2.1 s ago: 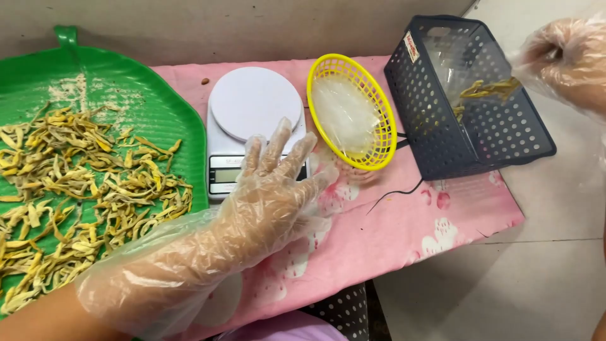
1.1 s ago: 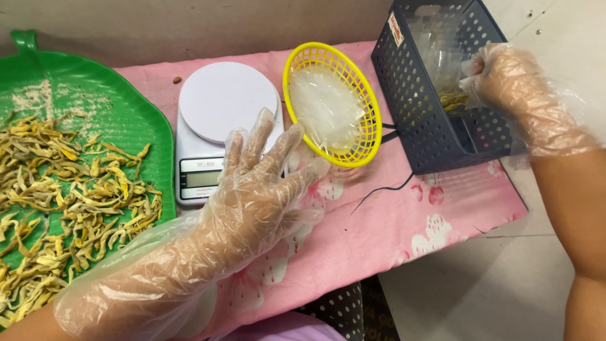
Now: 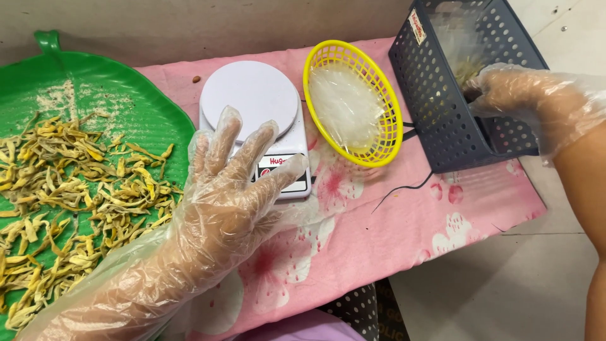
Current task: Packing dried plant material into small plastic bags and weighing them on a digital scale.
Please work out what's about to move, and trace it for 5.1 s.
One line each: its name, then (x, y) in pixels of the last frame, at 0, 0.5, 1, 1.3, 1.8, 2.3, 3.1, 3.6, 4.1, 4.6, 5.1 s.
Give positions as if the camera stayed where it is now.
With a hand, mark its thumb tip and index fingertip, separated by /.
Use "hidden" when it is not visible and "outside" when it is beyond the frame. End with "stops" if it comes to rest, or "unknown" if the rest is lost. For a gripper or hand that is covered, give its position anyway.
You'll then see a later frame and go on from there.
small clear plastic bag: hidden hidden hidden (344, 87) (353, 80) (214, 153) (104, 170) (74, 185) (85, 193) (66, 203) (57, 202)
pinch of dried yellow strips: hidden hidden hidden hidden hidden hidden hidden hidden hidden (112, 174) (94, 178)
left hand: (286, 206)/(302, 165) (285, 212)/(301, 168) (290, 214)/(310, 168) (277, 216)/(297, 177) (262, 220)/(279, 174) (239, 175)/(145, 74) (84, 199)/(89, 143) (45, 213)/(31, 165) (50, 225)/(48, 167) (48, 229)/(50, 172) (50, 220)/(43, 169)
right hand: (474, 111)/(461, 99) (479, 121)/(462, 120) (411, 77)/(417, 77) (349, 93)/(355, 70) (370, 66)/(369, 68) (214, 149)/(233, 146) (125, 165)/(178, 177) (93, 149)/(128, 169) (136, 191)/(123, 187) (110, 192)/(120, 168) (107, 180)/(110, 169)

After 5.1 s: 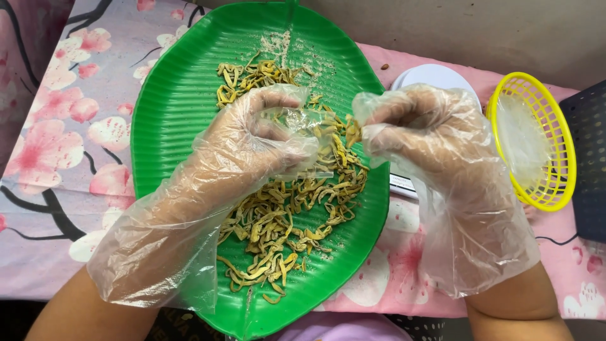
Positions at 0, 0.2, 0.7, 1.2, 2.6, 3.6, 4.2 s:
small clear plastic bag: (308, 140) (313, 144) (315, 145) (309, 152) (313, 136) (305, 92) (321, 100)
pinch of dried yellow strips: (352, 131) (341, 137) (338, 132) (329, 139) (293, 144) hidden hidden
left hand: (307, 154)/(301, 107) (308, 161)/(304, 112) (303, 164)/(306, 112) (302, 166)/(306, 118) (291, 114)/(320, 113) (287, 124)/(288, 112) (305, 137)/(311, 122)
right hand: (363, 137)/(372, 129) (352, 144)/(358, 137) (350, 136)/(357, 135) (341, 138)/(347, 128) (333, 158)/(299, 158) (364, 98)/(353, 99) (355, 129)/(343, 126)

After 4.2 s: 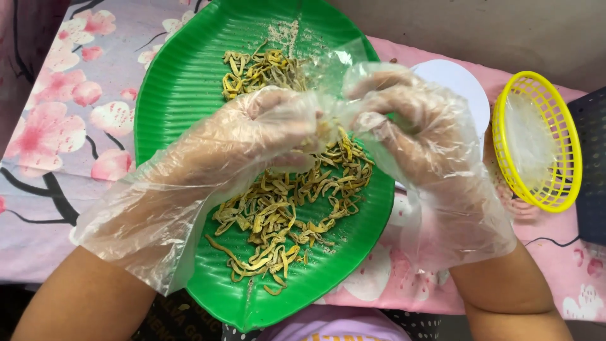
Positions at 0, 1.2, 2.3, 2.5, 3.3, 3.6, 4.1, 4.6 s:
small clear plastic bag: (331, 90) (315, 70) (343, 113) (343, 119) (335, 102) (334, 112) (341, 134) (336, 117)
pinch of dried yellow strips: hidden hidden (406, 88) (380, 100) (358, 97) (352, 118) (346, 125) (341, 131)
left hand: (314, 127)/(320, 113) (295, 102)/(292, 94) (308, 143)/(307, 135) (308, 155)/(316, 146) (308, 136)/(308, 122) (310, 139)/(313, 125) (324, 157)/(327, 144) (316, 142)/(321, 133)
right hand: (367, 121)/(353, 118) (354, 126)/(356, 115) (413, 81)/(410, 97) (384, 89)/(401, 92) (400, 119)/(380, 107) (370, 150)/(358, 130) (350, 163)/(335, 148) (357, 149)/(366, 128)

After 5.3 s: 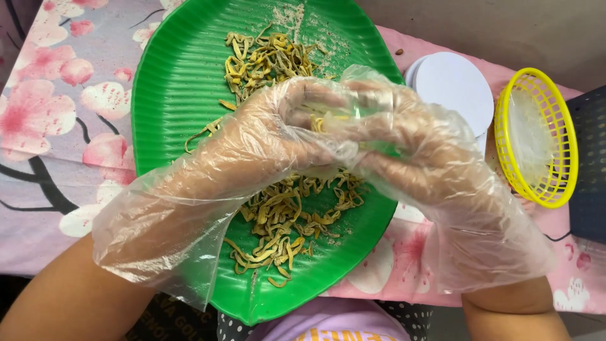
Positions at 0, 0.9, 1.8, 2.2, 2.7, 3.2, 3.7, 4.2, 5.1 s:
small clear plastic bag: (348, 123) (356, 120) (348, 162) (360, 131) (360, 127) (341, 76) (343, 73) (341, 83) (359, 129)
pinch of dried yellow strips: (320, 123) (358, 116) hidden hidden hidden hidden hidden hidden hidden
left hand: (343, 147)/(343, 109) (341, 145)/(325, 76) (350, 152)/(361, 157) (350, 147)/(351, 121) (347, 143)/(338, 136) (329, 99)/(309, 89) (326, 99)/(312, 92) (328, 111)/(308, 100) (333, 127)/(332, 136)
right hand: (354, 160)/(336, 132) (386, 130)/(382, 114) (357, 160)/(361, 153) (395, 118)/(384, 118) (386, 106)/(366, 85) (371, 141)/(364, 143) (378, 140)/(359, 136) (369, 141)/(370, 134) (400, 115)/(407, 113)

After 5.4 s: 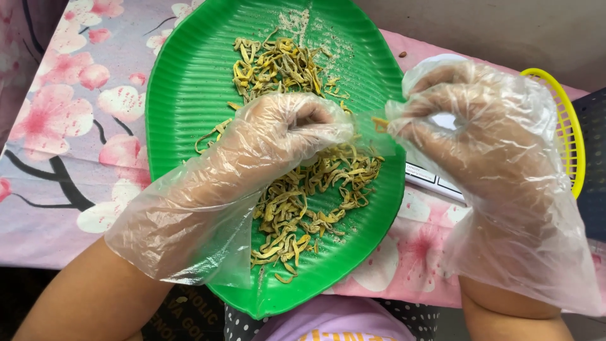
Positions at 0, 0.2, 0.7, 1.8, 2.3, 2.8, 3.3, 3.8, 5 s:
small clear plastic bag: (362, 134) (353, 129) (349, 133) (346, 114) (340, 97) (344, 109) (353, 149) (359, 144) (361, 145)
pinch of dried yellow strips: (381, 124) (359, 122) hidden hidden hidden hidden hidden hidden hidden
pinch of dried yellow strips: hidden hidden hidden hidden hidden (387, 123) (419, 91) (385, 98) (394, 97)
left hand: (343, 135)/(337, 144) (343, 123)/(337, 135) (339, 117)/(350, 127) (335, 123)/(316, 109) (327, 108)/(304, 92) (328, 119)/(307, 96) (336, 158)/(325, 131) (337, 149)/(331, 129) (340, 150)/(336, 131)
right hand: (390, 117)/(401, 115) (390, 114)/(374, 111) (384, 112)/(365, 116) (416, 99)/(411, 97) (368, 150)/(368, 148) (391, 116)/(397, 114) (441, 73)/(450, 88) (393, 94)/(408, 97) (395, 87)/(418, 99)

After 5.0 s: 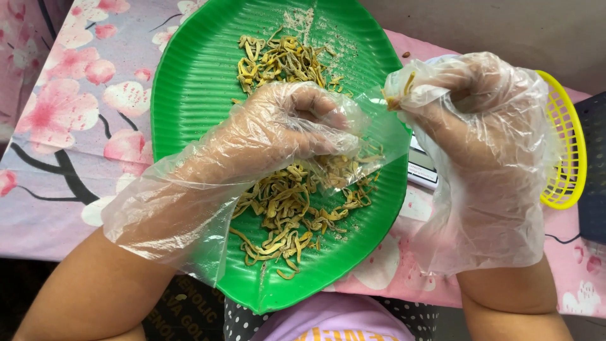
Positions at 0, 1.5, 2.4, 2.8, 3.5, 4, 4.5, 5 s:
small clear plastic bag: (365, 142) (351, 122) (356, 139) (394, 97) (502, 121) (499, 97) (472, 93) (472, 93)
pinch of dried yellow strips: (400, 95) (365, 113) hidden hidden hidden hidden hidden hidden
left hand: (344, 147)/(340, 128) (349, 126)/(339, 106) (358, 134)/(365, 133) (357, 154)/(356, 107) (333, 125)/(330, 133) (371, 130)/(370, 115) (417, 145)/(427, 134) (444, 174)/(468, 89)
right hand: (400, 84)/(423, 96) (388, 131)/(372, 112) (400, 125)/(374, 116) (418, 93)/(449, 89) (533, 99)/(540, 98) (529, 92)/(553, 25) (525, 73)/(535, 33) (539, 61)/(529, 59)

